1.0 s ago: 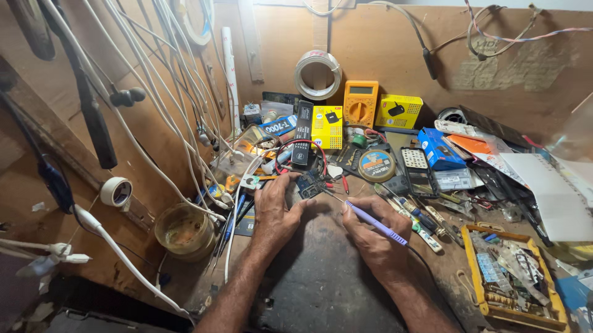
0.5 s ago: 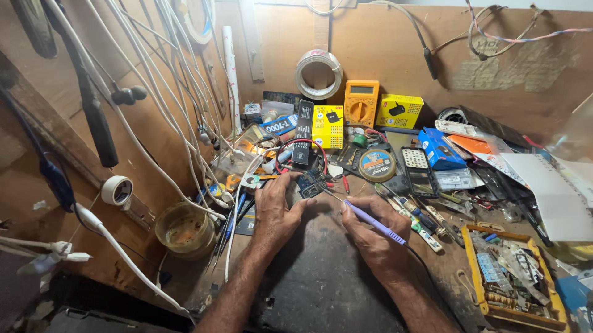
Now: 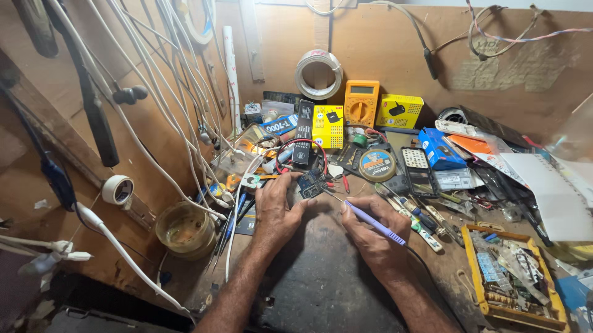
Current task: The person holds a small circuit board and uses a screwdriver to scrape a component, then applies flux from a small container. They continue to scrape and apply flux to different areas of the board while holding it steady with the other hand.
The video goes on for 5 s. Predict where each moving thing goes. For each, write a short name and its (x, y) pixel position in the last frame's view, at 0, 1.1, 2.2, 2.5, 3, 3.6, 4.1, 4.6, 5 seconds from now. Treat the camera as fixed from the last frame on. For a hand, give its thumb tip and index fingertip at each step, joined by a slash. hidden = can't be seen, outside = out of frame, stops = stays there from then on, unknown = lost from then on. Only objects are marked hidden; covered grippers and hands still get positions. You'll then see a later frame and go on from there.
small phone circuit board: (308, 188) (309, 187) (308, 187) (308, 187) (309, 187) (307, 188) (304, 216) (314, 222) (319, 219)
purple-handled soldering iron (screwdriver-like tool): (368, 219) (367, 220) (368, 220) (367, 220) (366, 219) (385, 215) (358, 224) (379, 208) (387, 221)
left hand: (316, 202)/(301, 178) (312, 202)/(300, 178) (310, 202)/(299, 176) (311, 203)/(299, 177) (311, 202)/(299, 177) (315, 204)/(297, 177) (311, 236)/(288, 212) (333, 245)/(306, 222) (322, 242)/(310, 222)
right hand: (345, 209)/(348, 204) (342, 211)/(346, 205) (343, 210)/(347, 204) (343, 209)/(346, 205) (343, 209)/(345, 204) (361, 200)/(368, 193) (343, 224)/(346, 199) (362, 205)/(375, 184) (368, 211)/(370, 196)

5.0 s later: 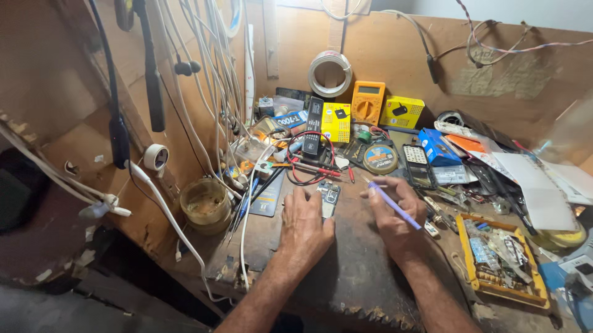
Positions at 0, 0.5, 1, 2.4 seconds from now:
small phone circuit board: (327, 199) (316, 201) (313, 209) (311, 210)
purple-handled soldering iron (screwdriver-like tool): (389, 201) (380, 198) (379, 208) (375, 209)
left hand: (329, 220)/(318, 201) (317, 202)/(309, 191) (324, 186)/(313, 184) (325, 189)/(315, 189)
right hand: (373, 191)/(374, 178) (364, 194)/(365, 185) (357, 202)/(359, 199) (353, 205)/(353, 199)

